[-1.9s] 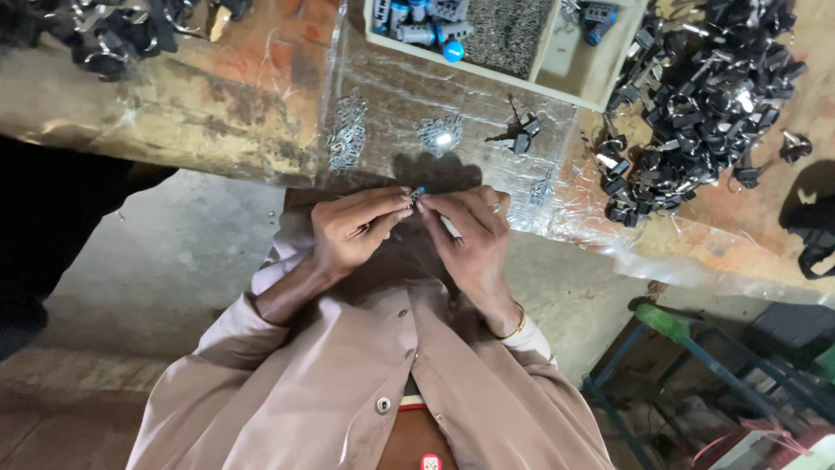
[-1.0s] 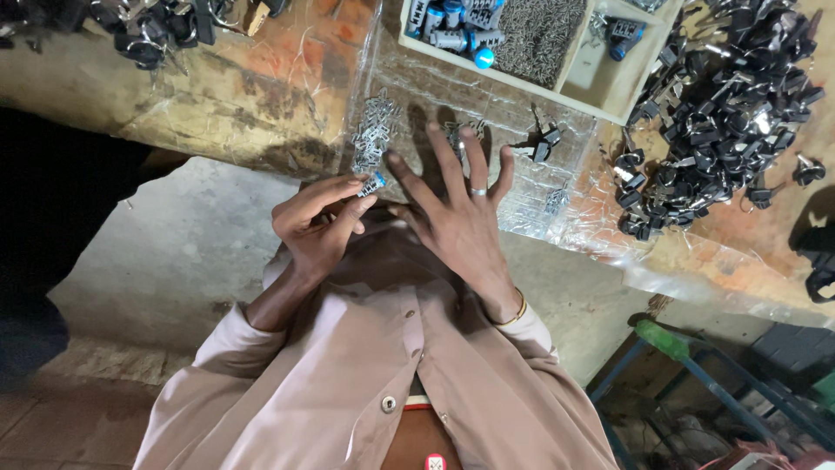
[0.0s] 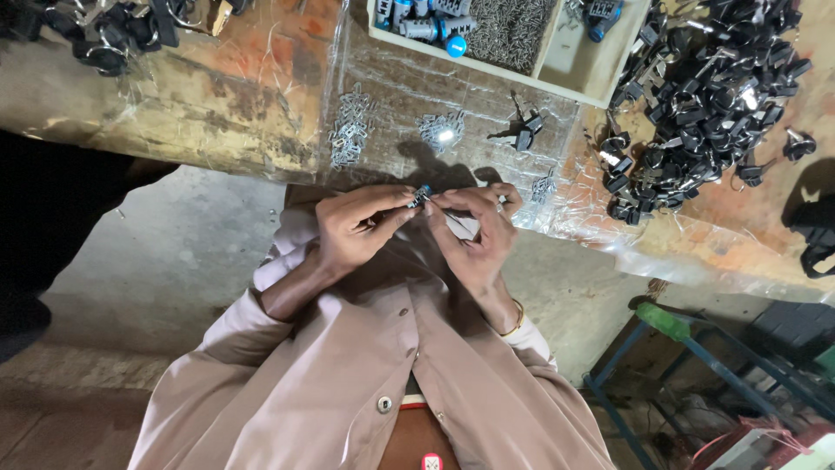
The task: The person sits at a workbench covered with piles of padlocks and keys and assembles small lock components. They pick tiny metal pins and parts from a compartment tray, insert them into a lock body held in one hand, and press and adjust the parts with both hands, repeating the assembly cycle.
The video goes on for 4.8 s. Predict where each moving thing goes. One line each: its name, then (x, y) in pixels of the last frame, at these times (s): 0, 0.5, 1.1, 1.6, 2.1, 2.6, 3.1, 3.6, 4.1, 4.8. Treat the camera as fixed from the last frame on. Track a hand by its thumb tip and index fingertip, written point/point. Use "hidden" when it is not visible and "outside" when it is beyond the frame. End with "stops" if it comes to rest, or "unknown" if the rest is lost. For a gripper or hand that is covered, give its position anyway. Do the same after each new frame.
blue-capped lock cylinder: (419, 197) (434, 142) (465, 127) (460, 133) (448, 128) (423, 134) (415, 102) (406, 94) (375, 94) (380, 97)
left hand: (413, 205)/(410, 189) (425, 153)/(423, 133) (454, 141)/(455, 119) (455, 144)/(454, 122) (436, 136)/(443, 117) (410, 145)/(411, 130) (408, 116)/(405, 92) (394, 115)/(394, 89) (365, 113)/(360, 88) (370, 113)/(365, 88)
right hand: (432, 203)/(452, 196) (542, 127)/(558, 114) (521, 164)/(549, 134) (477, 167)/(484, 156) (451, 146)/(473, 124) (430, 163)/(433, 141) (458, 156)/(461, 143) (414, 107)/(424, 91) (408, 92)/(429, 64) (415, 135)/(415, 101)

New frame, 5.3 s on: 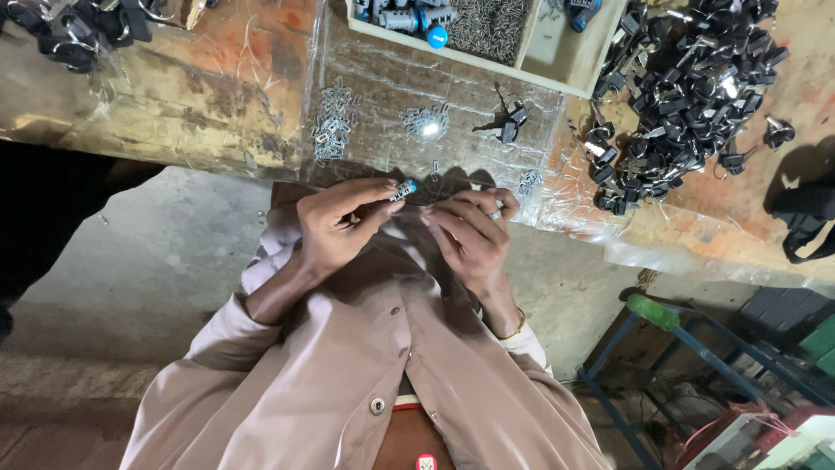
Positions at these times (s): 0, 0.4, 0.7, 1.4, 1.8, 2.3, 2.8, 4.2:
blue-capped lock cylinder: (403, 191) (407, 190) (407, 187) (405, 197) (405, 201) (412, 216) (412, 230) hidden
bunch of black-headed keys: (509, 121) (509, 121) (509, 121) (509, 121) (509, 121) (509, 121) (518, 138) hidden
left hand: (396, 201)/(392, 182) (394, 203)/(396, 183) (389, 202)/(395, 188) (397, 212)/(393, 193) (395, 214)/(391, 196) (394, 226)/(399, 219) (399, 230)/(409, 218) (428, 225)/(421, 213)
right hand: (424, 217)/(428, 212) (414, 208)/(422, 184) (406, 211)/(416, 195) (430, 221)/(435, 216) (414, 217)/(435, 199) (408, 231)/(423, 203) (502, 171)/(515, 158) unknown

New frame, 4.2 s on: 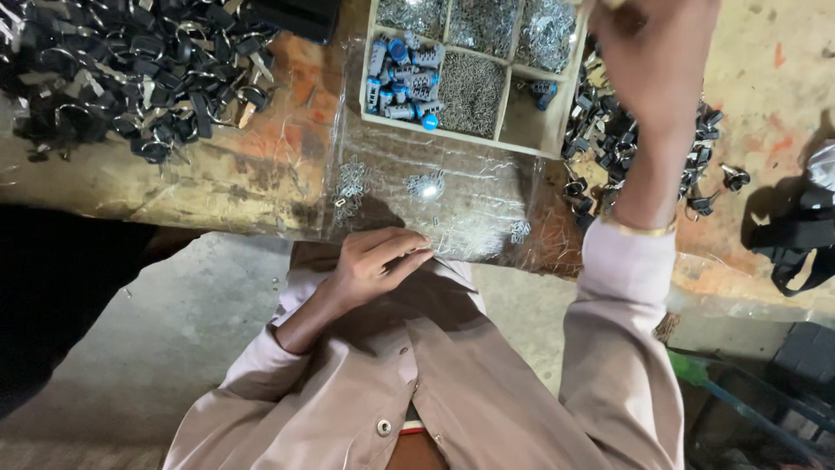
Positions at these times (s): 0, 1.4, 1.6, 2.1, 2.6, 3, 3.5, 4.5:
blue-capped lock cylinder: (544, 87) hidden hidden hidden (486, 55) (455, 89) stops
bunch of black-headed keys: hidden (530, 202) (507, 178) stops
left hand: (427, 252)/(422, 243) (542, 62)/(552, 63) (554, 67)/(557, 64) (526, 60)/(552, 53) (478, 61)/(483, 38) (439, 84)/(444, 57) (440, 69)/(437, 42) (440, 57)/(435, 33)

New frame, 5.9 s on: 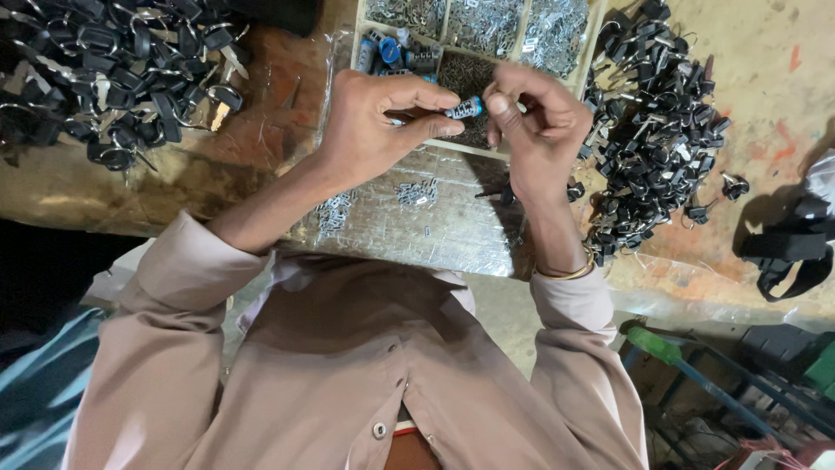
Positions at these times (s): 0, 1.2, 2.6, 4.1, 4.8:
left hand: (453, 123)/(452, 97) (451, 116)/(454, 88) (447, 126)/(445, 108) (447, 127)/(441, 111) (445, 128)/(439, 114)
right hand: (490, 102)/(498, 76) (483, 109)/(486, 93) (483, 116)/(485, 101) (474, 117)/(472, 100) (518, 154)/(522, 129)

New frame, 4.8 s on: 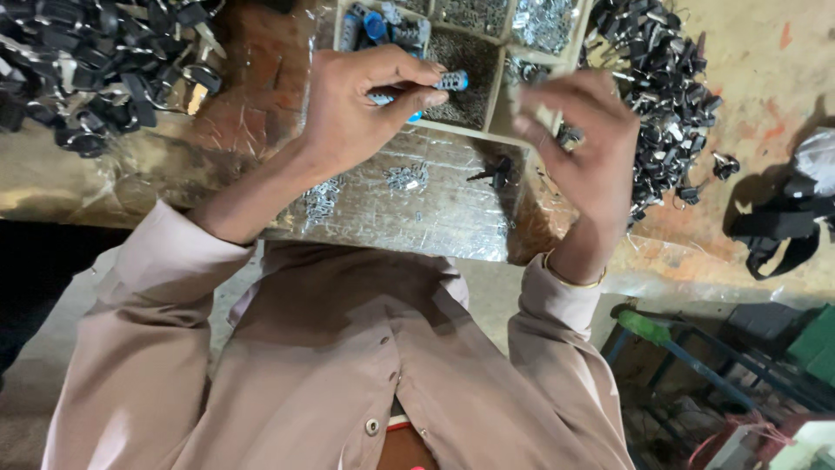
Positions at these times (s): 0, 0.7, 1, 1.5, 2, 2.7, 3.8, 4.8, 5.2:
blue-capped lock cylinder: (450, 81) (392, 205) (385, 255) (397, 253) (363, 251) (393, 253) (407, 255) stops
left hand: (439, 91)/(432, 76) (382, 214)/(372, 199) (376, 264)/(372, 245) (386, 264)/(384, 248) (352, 263)/(345, 250) (384, 267)/(380, 251) (396, 269)/(391, 253) stops
right hand: (513, 119)/(518, 92) (421, 270)/(440, 236) (435, 274)/(435, 270) (418, 267)/(422, 258) (386, 257)/(375, 236) (422, 261)/(433, 251) (497, 259)/(516, 249) (458, 275)/(464, 267) (434, 275)/(436, 268)

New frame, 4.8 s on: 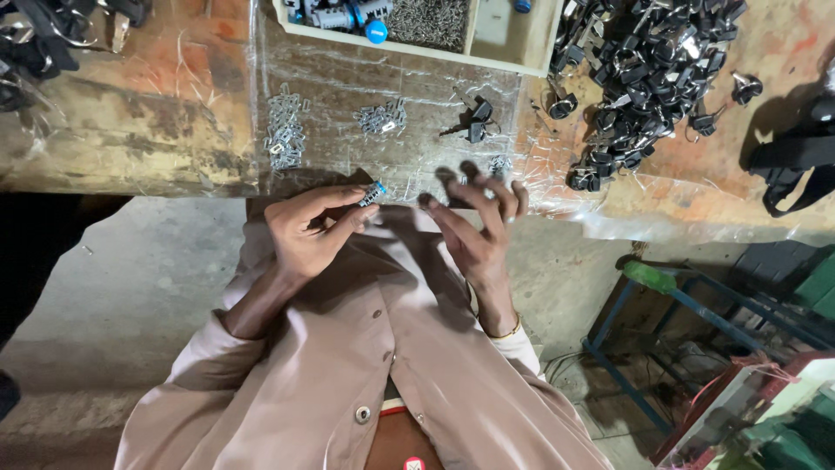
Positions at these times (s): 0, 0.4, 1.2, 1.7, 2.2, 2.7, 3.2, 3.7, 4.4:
blue-capped lock cylinder: (372, 195) (367, 195) (352, 187) (356, 184) (369, 187) (377, 190) stops
left hand: (366, 209)/(357, 191) (363, 209)/(355, 191) (343, 201)/(335, 184) (349, 202)/(342, 181) (362, 204)/(356, 184) (368, 206)/(363, 186) (371, 205)/(365, 183) (364, 210)/(368, 195) (374, 209)/(367, 188)
right hand: (429, 213)/(433, 202) (401, 213)/(400, 204) (389, 179)/(392, 142) (391, 218)/(392, 210) (380, 200)/(390, 184) (440, 200)/(480, 175) (412, 214)/(415, 207) (389, 210)/(396, 196) (419, 219)/(450, 181)

